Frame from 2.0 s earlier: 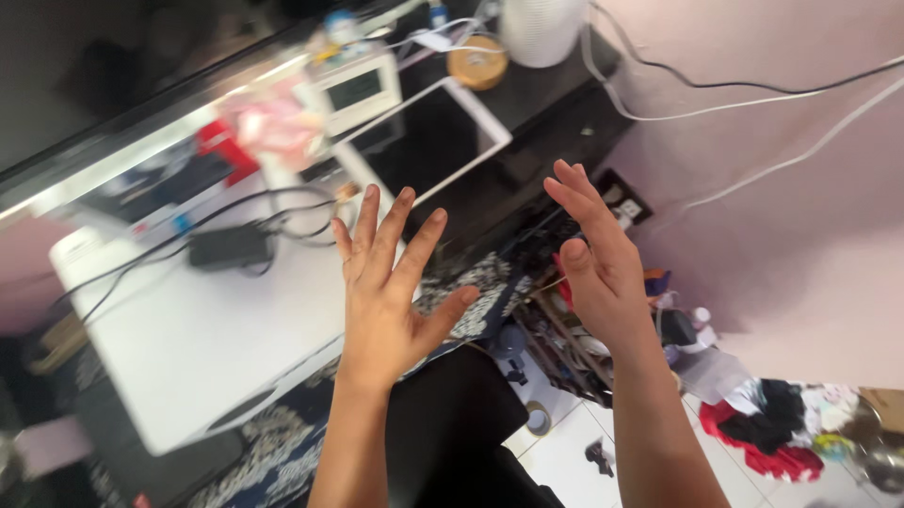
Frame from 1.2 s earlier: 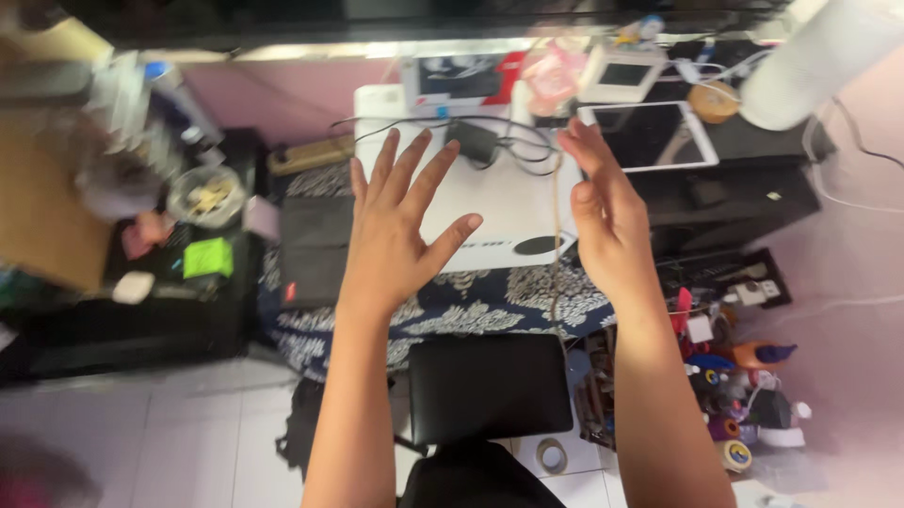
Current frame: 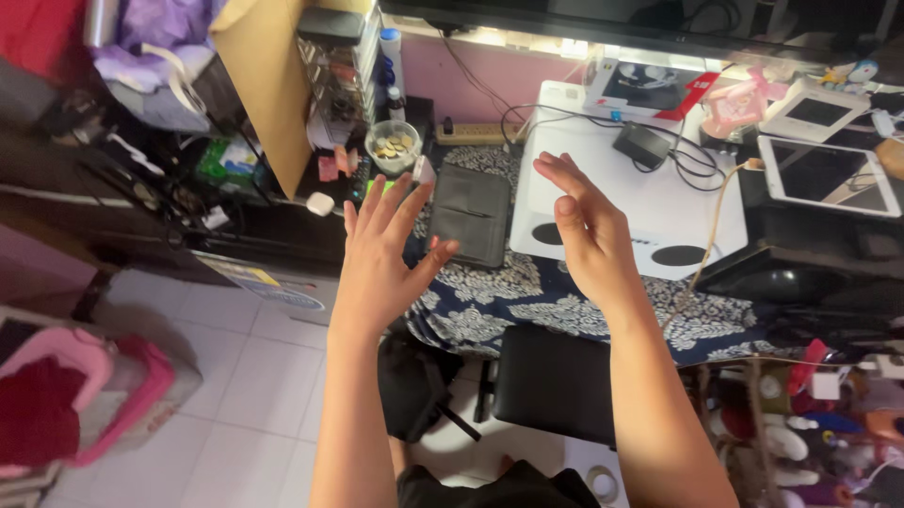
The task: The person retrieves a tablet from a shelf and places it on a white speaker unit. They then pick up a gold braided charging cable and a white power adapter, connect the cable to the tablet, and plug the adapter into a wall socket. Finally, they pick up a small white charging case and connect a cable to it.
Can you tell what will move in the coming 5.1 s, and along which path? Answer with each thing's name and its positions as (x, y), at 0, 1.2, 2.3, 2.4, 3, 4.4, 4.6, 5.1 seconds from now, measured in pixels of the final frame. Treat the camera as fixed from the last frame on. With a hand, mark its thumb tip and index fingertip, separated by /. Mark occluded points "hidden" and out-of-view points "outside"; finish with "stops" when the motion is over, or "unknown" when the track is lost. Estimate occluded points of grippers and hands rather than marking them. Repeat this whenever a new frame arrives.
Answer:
small white earbud charging case: (321, 203) (321, 203) (321, 203) (321, 203) (320, 206) (324, 179) (329, 175) (387, 175)
left hand: (454, 245)/(427, 180) (257, 175)/(237, 120) (276, 159)/(267, 110) (276, 156)/(268, 108) (323, 203)/(318, 178) (323, 186)/(301, 156) (330, 185)/(308, 152) (390, 188)/(370, 151)
right hand: (557, 196)/(538, 165) (328, 131)/(334, 115) (334, 126)/(342, 113) (329, 124)/(338, 112) (333, 178)/(333, 161) (313, 184)/(321, 163) (314, 178)/(324, 158) (372, 178)/(387, 161)

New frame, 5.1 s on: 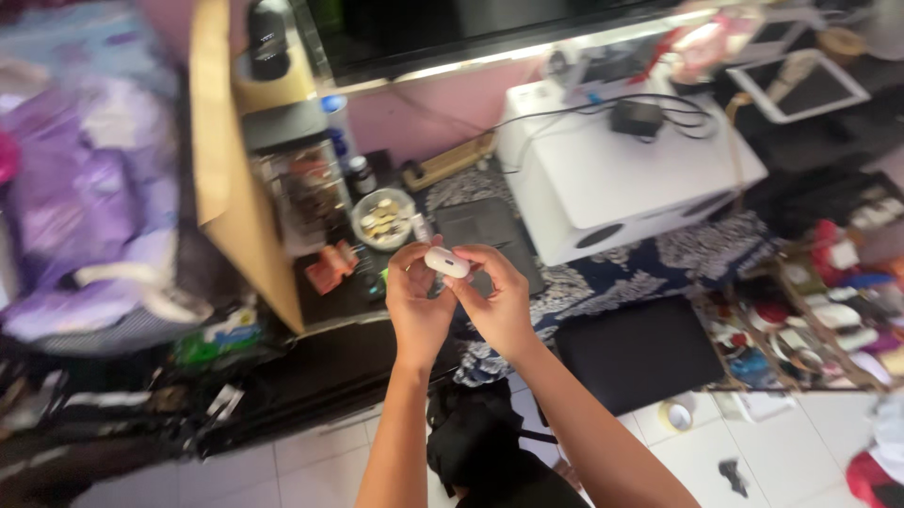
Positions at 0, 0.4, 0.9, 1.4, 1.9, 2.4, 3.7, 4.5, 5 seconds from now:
small white earbud charging case: (446, 262) (607, 243) (870, 261) outside outside outside outside outside (901, 184)
left hand: (463, 277)/(429, 250) (605, 265)/(591, 228) (860, 288)/(850, 240) outside outside outside outside outside outside
right hand: (447, 279)/(458, 252) (605, 259)/(625, 235) (858, 276)/(893, 256) outside outside outside outside (813, 239)/(815, 222) (852, 230)/(848, 225)

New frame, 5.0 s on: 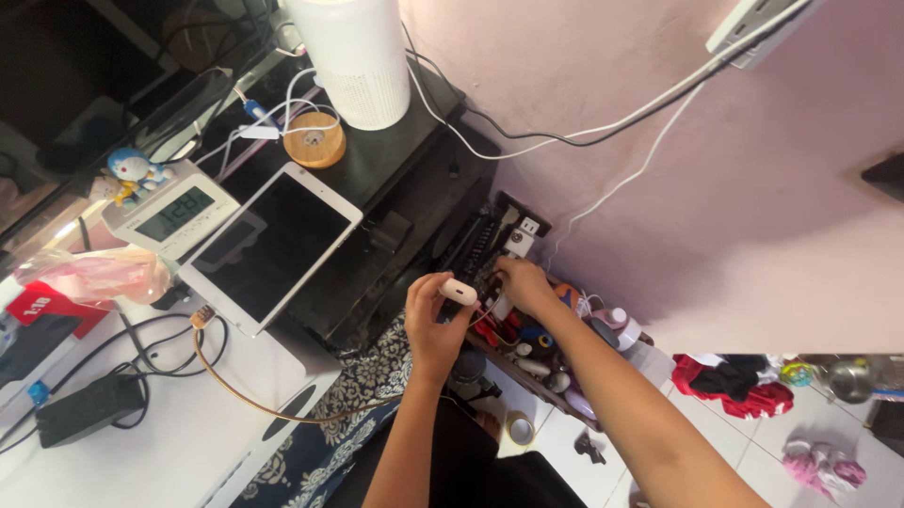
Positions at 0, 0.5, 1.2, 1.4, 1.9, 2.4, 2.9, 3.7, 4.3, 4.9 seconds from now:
small white earbud charging case: (458, 292) (463, 297) (487, 293) (516, 301) (533, 303) (508, 306) (462, 288) (529, 283) (524, 277) (501, 295)
white power adapter: (500, 306) (492, 275) (515, 233) (502, 244) (475, 242) (518, 216) (556, 69) (521, 156) (460, 204) (521, 1)
black charging cable: hidden (514, 265) (554, 261) (555, 272) (540, 267) (560, 265) (604, 213) (594, 204) (538, 239) (571, 154)
left hand: (476, 302)/(450, 275) (481, 309)/(456, 279) (505, 311)/(482, 271) (533, 322)/(508, 277) (551, 326)/(525, 277) (527, 327)/(500, 286) (488, 300)/(451, 270) (552, 309)/(521, 255) (547, 305)/(515, 252) (516, 320)/(497, 275)
right hand: (500, 275)/(497, 269) (517, 256)/(515, 250) (555, 174)/(547, 184) (544, 183)/(545, 202) (536, 226)/(549, 217) (559, 197)/(563, 179) (658, 79)/(632, 33) (594, 115)/(582, 93) (532, 168)/(503, 148) outside/(677, 19)

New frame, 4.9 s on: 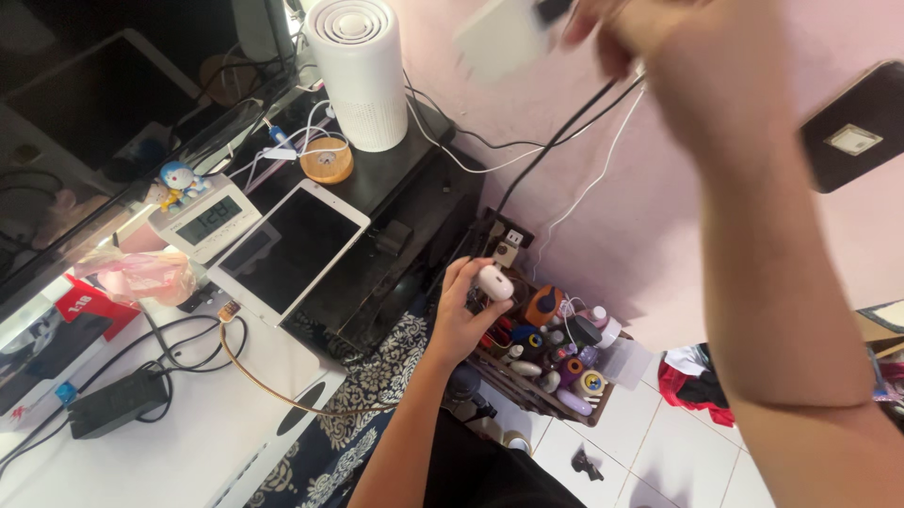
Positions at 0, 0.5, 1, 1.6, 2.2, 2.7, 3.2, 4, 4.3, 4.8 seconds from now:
small white earbud charging case: (494, 284) (476, 279) (477, 287) (482, 300) (470, 301) (487, 309) (489, 313) (484, 305) stops
white power adapter: (501, 37) (529, 81) (498, 194) (510, 234) (513, 225) (518, 231) (514, 234) stops
black charging cable: (544, 151) (508, 158) (459, 239) (464, 272) (457, 278) (473, 275) (475, 280) stops
left hand: (508, 306)/(490, 266) (493, 299)/(472, 260) (495, 307)/(473, 268) (496, 319)/(478, 281) (483, 318)/(464, 282) (497, 329)/(483, 289) (499, 334)/(485, 294) (494, 324)/(480, 286) stops
right hand: (620, 21)/(601, 46) (569, 99)/(581, 48) (516, 200)/(512, 173) (517, 237)/(522, 221) (519, 225)/(527, 215) (523, 235)/(526, 220) (517, 237)/(526, 229) stops

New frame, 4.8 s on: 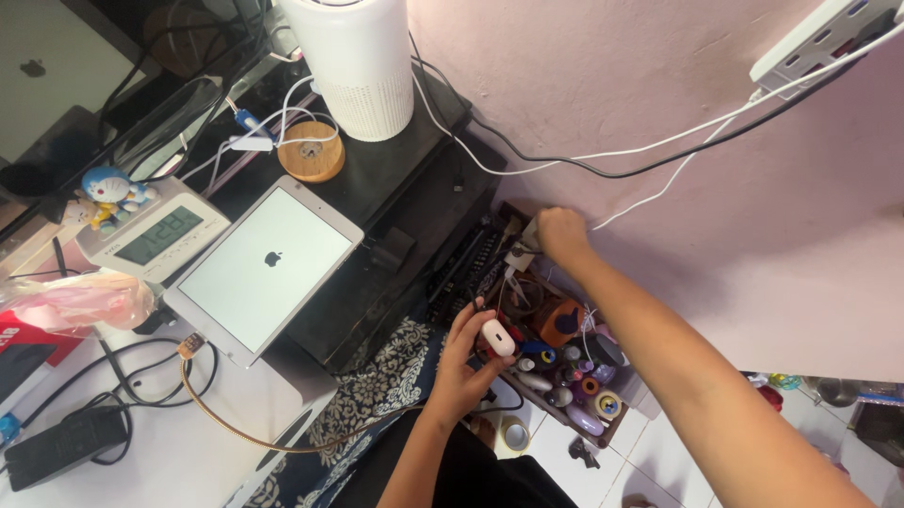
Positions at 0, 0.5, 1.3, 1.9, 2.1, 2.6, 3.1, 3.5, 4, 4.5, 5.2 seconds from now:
small white earbud charging case: (497, 337) (499, 335) (485, 325) (479, 328) (481, 329) (486, 328) (491, 333) (495, 334) (488, 314) (481, 335) (469, 326)
black charging cable: (480, 292) (482, 291) (466, 283) (464, 285) (466, 285) (469, 285) (472, 285) (483, 288) (479, 334) (494, 288) (475, 282)
left hand: (510, 361)/(494, 314) (512, 360)/(497, 311) (500, 350)/(482, 298) (495, 354)/(476, 302) (498, 354)/(478, 303) (500, 355)/(481, 304) (505, 359)/(486, 307) (509, 361)/(493, 306) (504, 340)/(484, 285) (496, 359)/(472, 311) (486, 351)/(458, 306)
right hand: (538, 233)/(547, 229) (535, 232)/(547, 228) (537, 215)/(538, 218) (542, 218)/(543, 221) (544, 230)/(548, 230) (525, 229)/(528, 229) (524, 233)/(530, 224) (519, 218)/(532, 204) (510, 361)/(505, 355) (552, 276)/(541, 263) (532, 274)/(516, 266)

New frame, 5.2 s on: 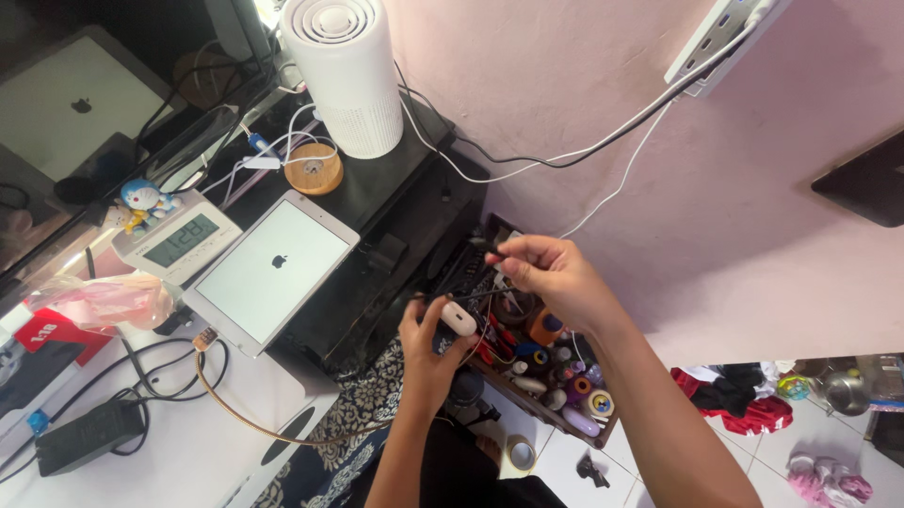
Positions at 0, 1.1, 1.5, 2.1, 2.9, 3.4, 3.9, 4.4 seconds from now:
small white earbud charging case: (458, 317) (459, 325) (459, 331) (445, 323) (424, 299) (371, 205) (354, 198) (344, 198)
black charging cable: (459, 272) (479, 321) (477, 323) (473, 316) (442, 329) (388, 286) (386, 293) (390, 267)
left hand: (475, 340)/(447, 299) (470, 339)/(453, 299) (475, 349)/(456, 303) (458, 351)/(425, 296) (397, 317)/(392, 296) (354, 303)/(358, 277) (349, 313)/(357, 288) (342, 315)/(353, 285)
right hand: (506, 258)/(493, 253) (487, 323)/(493, 315) (485, 328)/(492, 321) (485, 316)/(484, 313) (455, 328)/(455, 342) (395, 228)/(397, 240) (380, 215)/(390, 228) (367, 215)/(381, 225)

